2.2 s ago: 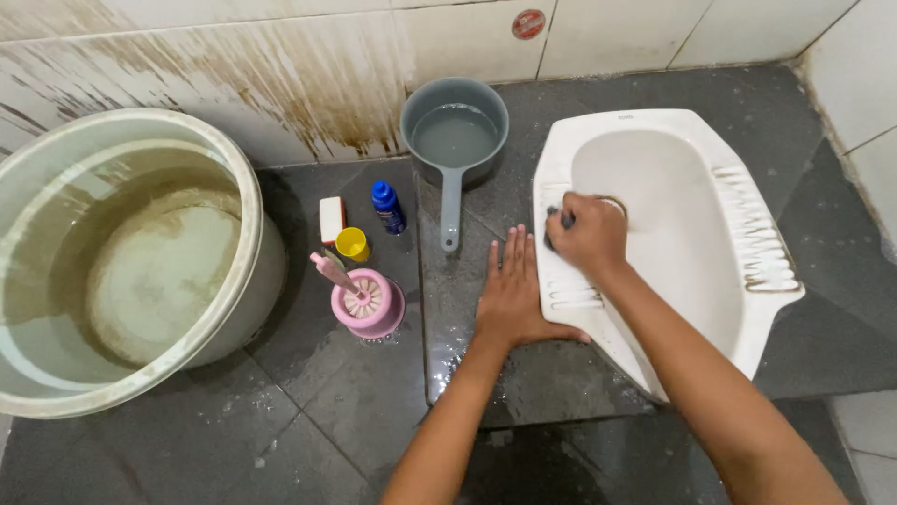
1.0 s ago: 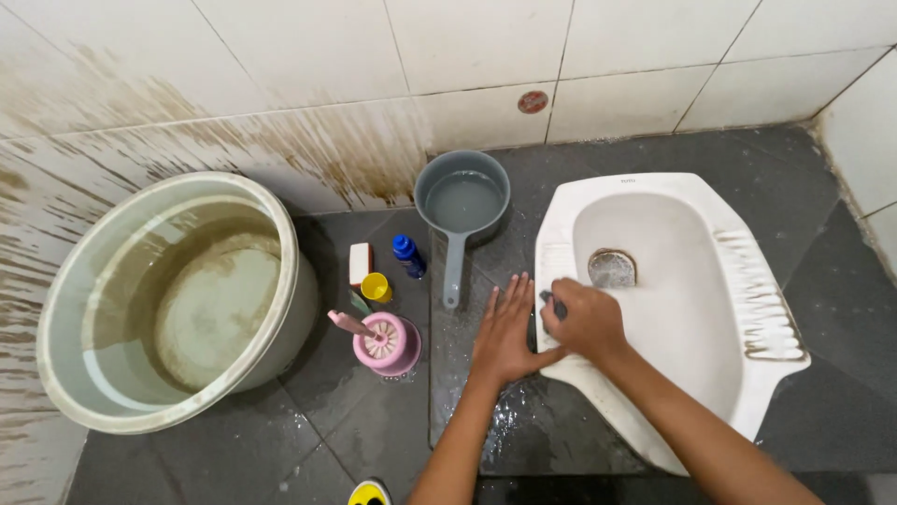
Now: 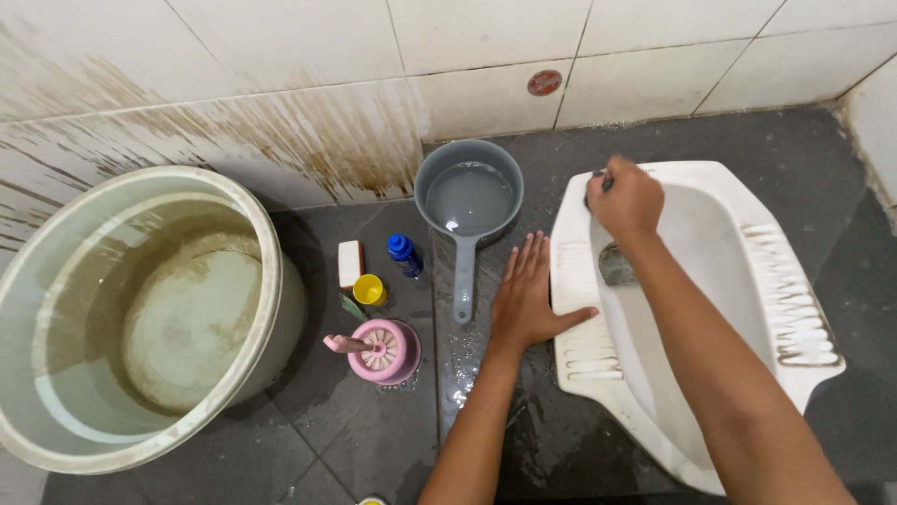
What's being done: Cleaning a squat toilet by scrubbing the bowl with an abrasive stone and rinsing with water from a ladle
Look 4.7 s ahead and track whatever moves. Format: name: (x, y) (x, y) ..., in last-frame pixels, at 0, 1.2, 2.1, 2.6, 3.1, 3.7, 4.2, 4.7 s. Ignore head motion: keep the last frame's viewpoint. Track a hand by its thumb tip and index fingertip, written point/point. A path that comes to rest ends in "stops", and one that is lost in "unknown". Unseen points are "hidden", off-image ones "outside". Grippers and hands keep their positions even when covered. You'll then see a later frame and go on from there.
dark gray abrasive scrubbing stone: (600, 184) (569, 192) (576, 218) (576, 272) (562, 267) (557, 291) (569, 316) (573, 313)
left hand: (597, 318)/(547, 240) (593, 306)/(547, 230) (550, 262)/(541, 283) (561, 336)/(550, 287) (608, 422)/(551, 314) (598, 421)/(550, 304) (596, 425)/(550, 307) (591, 425)/(547, 306)
right hand: (599, 180)/(610, 185) (561, 184)/(574, 187) (571, 215)/(584, 217) (571, 268)/(585, 272) (559, 264)/(568, 267) (552, 288)/(562, 287) (566, 313)/(577, 317) (574, 308)/(579, 317)

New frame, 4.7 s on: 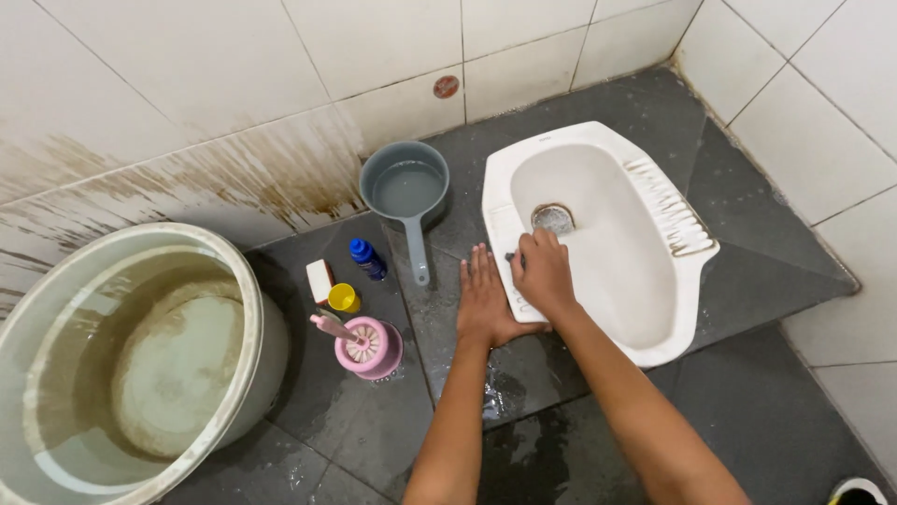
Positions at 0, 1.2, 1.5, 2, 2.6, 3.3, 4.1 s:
dark gray abrasive scrubbing stone: (517, 258) (497, 249) (576, 329) (577, 326) (577, 339) (538, 303) (500, 204)
right hand: (517, 254)/(523, 259) (501, 247)/(509, 246) (582, 324)/(586, 332) (578, 326)/(585, 330) (573, 329)/(578, 335) (541, 296)/(546, 301) (506, 200)/(508, 200)

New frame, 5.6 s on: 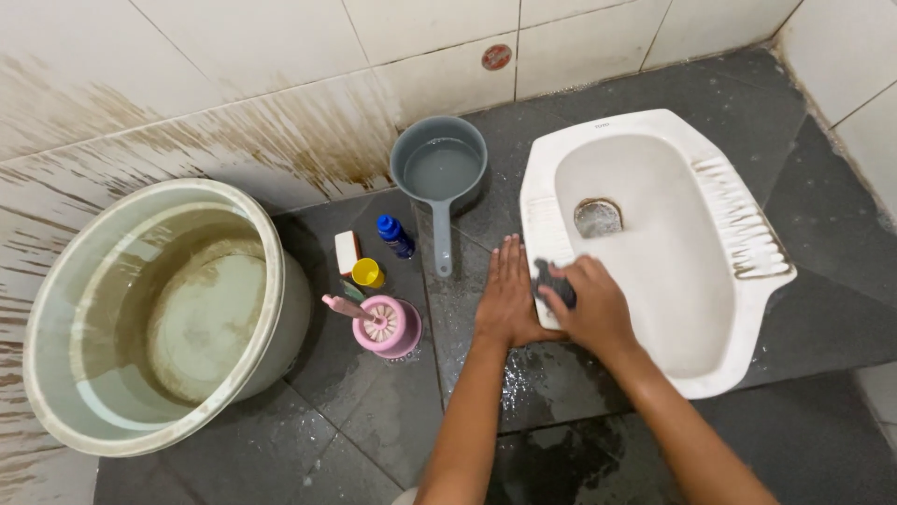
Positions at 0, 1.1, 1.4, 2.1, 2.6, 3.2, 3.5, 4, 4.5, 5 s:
dark gray abrasive scrubbing stone: (554, 286) (581, 320) (552, 266) (548, 271) (552, 264) (590, 325) (596, 308) (729, 338) (740, 283) (754, 299)
left hand: (567, 341)/(523, 250) (572, 342)/(527, 249) (570, 342)/(526, 250) (570, 347)/(528, 253) (580, 347)/(526, 252) (577, 339)/(529, 258) (578, 348)/(569, 287) (616, 362)/(604, 312) (714, 363)/(697, 303) (768, 383)/(722, 295)
right hand: (543, 291)/(553, 278) (584, 319)/(592, 323) (553, 264)/(557, 264) (542, 269)/(552, 265) (544, 269)/(558, 262) (581, 332)/(595, 326) (590, 313)/(600, 306) (726, 339)/(743, 344) (734, 282)/(753, 285) (748, 304)/(767, 305)

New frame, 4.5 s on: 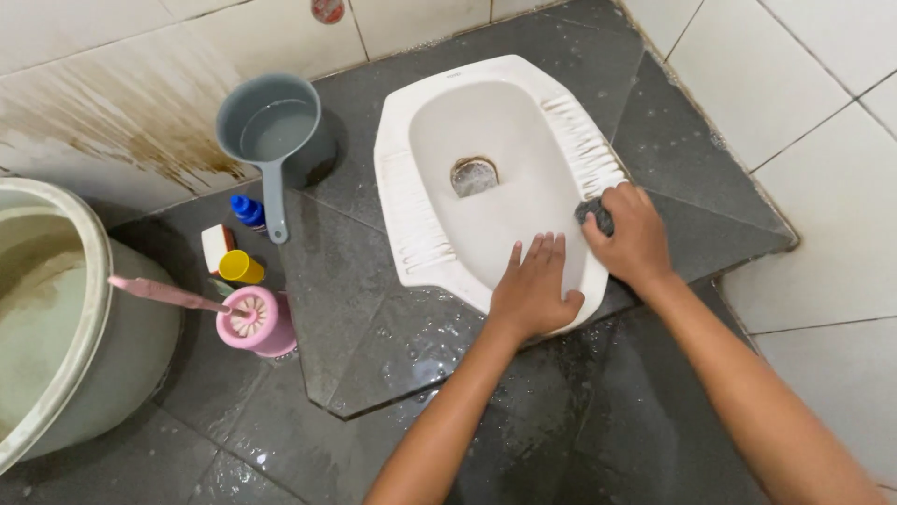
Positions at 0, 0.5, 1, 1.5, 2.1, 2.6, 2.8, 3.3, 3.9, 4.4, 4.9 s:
dark gray abrasive scrubbing stone: (594, 215) (607, 228) (645, 187) (591, 171) (595, 207) (587, 181) (588, 166) (592, 212) (592, 186) (582, 168) (582, 160)
left hand: (577, 297)/(561, 242) (621, 307)/(579, 229) (629, 250)/(560, 188) stops
right hand: (589, 215)/(606, 215) (602, 234)/(619, 232) (643, 184)/(657, 183) (588, 176)/(593, 165) (592, 209)/(595, 203) (587, 184)/(585, 176) (588, 167)/(593, 166) (592, 217)/(596, 215) (593, 191)/(589, 186) (584, 173)/(581, 173) (584, 163)/(582, 161)

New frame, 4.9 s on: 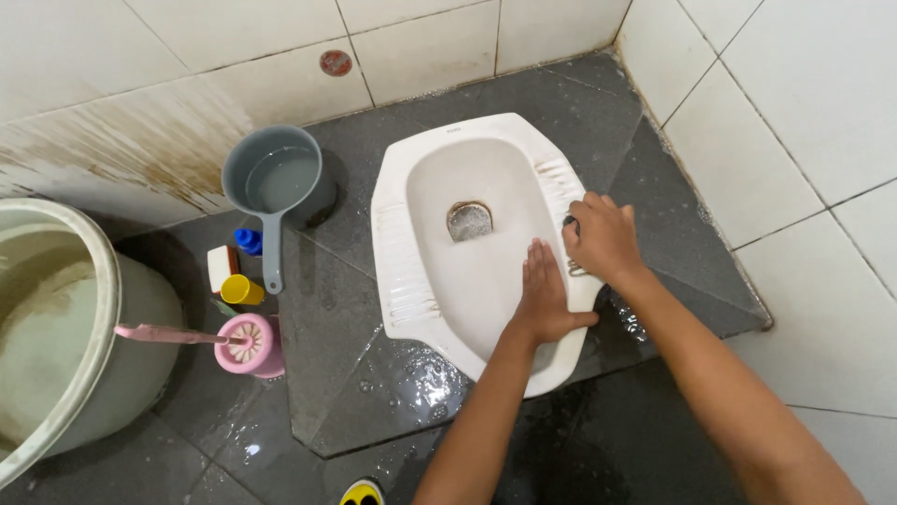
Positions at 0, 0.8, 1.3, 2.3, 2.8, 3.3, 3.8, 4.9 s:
dark gray abrasive scrubbing stone: (572, 224) (606, 257) (585, 252) (584, 274) (577, 268) (577, 247) (581, 247) (536, 147)
left hand: (601, 326)/(546, 249) (603, 321)/(547, 245) (603, 320)/(547, 245) (602, 321)/(546, 245) (602, 316)/(546, 242) (608, 312)/(549, 237) (600, 297)/(545, 224) (603, 292)/(543, 214)
right hand: (574, 228)/(572, 224) (598, 271)/(609, 236) (574, 261)/(588, 240) (593, 288)/(583, 260) (582, 285)/(581, 262) (573, 256)/(583, 242) (580, 257)/(590, 238) (536, 155)/(544, 147)

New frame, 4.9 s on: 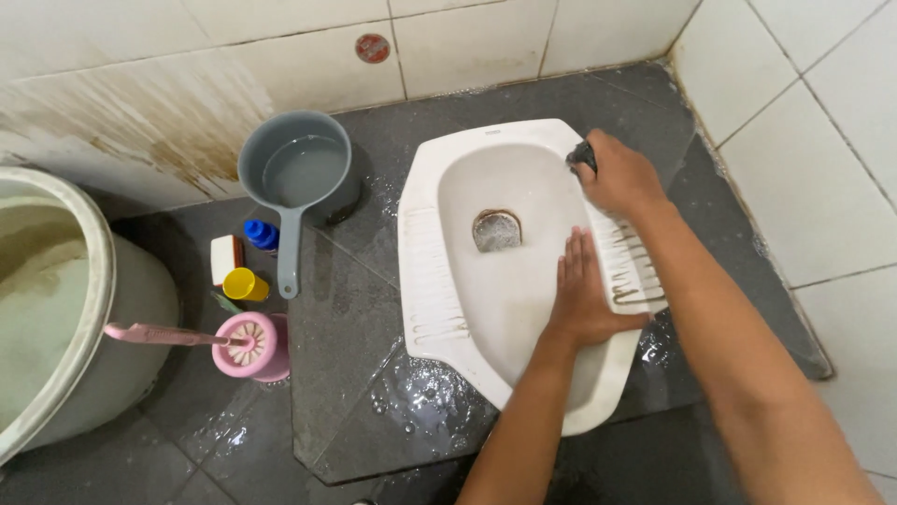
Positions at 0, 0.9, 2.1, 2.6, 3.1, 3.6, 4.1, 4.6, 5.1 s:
dark gray abrasive scrubbing stone: (582, 157) (603, 184) (608, 188) (640, 223) (628, 246) (615, 282) (617, 285) (615, 234) (619, 222)
left hand: (654, 326)/(586, 232) (656, 322)/(585, 230) (655, 320)/(586, 228) (610, 260)/(589, 225) (597, 255)/(586, 223) stops
right hand: (581, 166)/(590, 158) (602, 196)/(611, 183) (600, 198)/(614, 187) (635, 233)/(644, 217) (626, 256)/(641, 241) (613, 296)/(620, 265) (622, 302)/(623, 275) (614, 250)/(621, 230) (619, 237)/(627, 213)

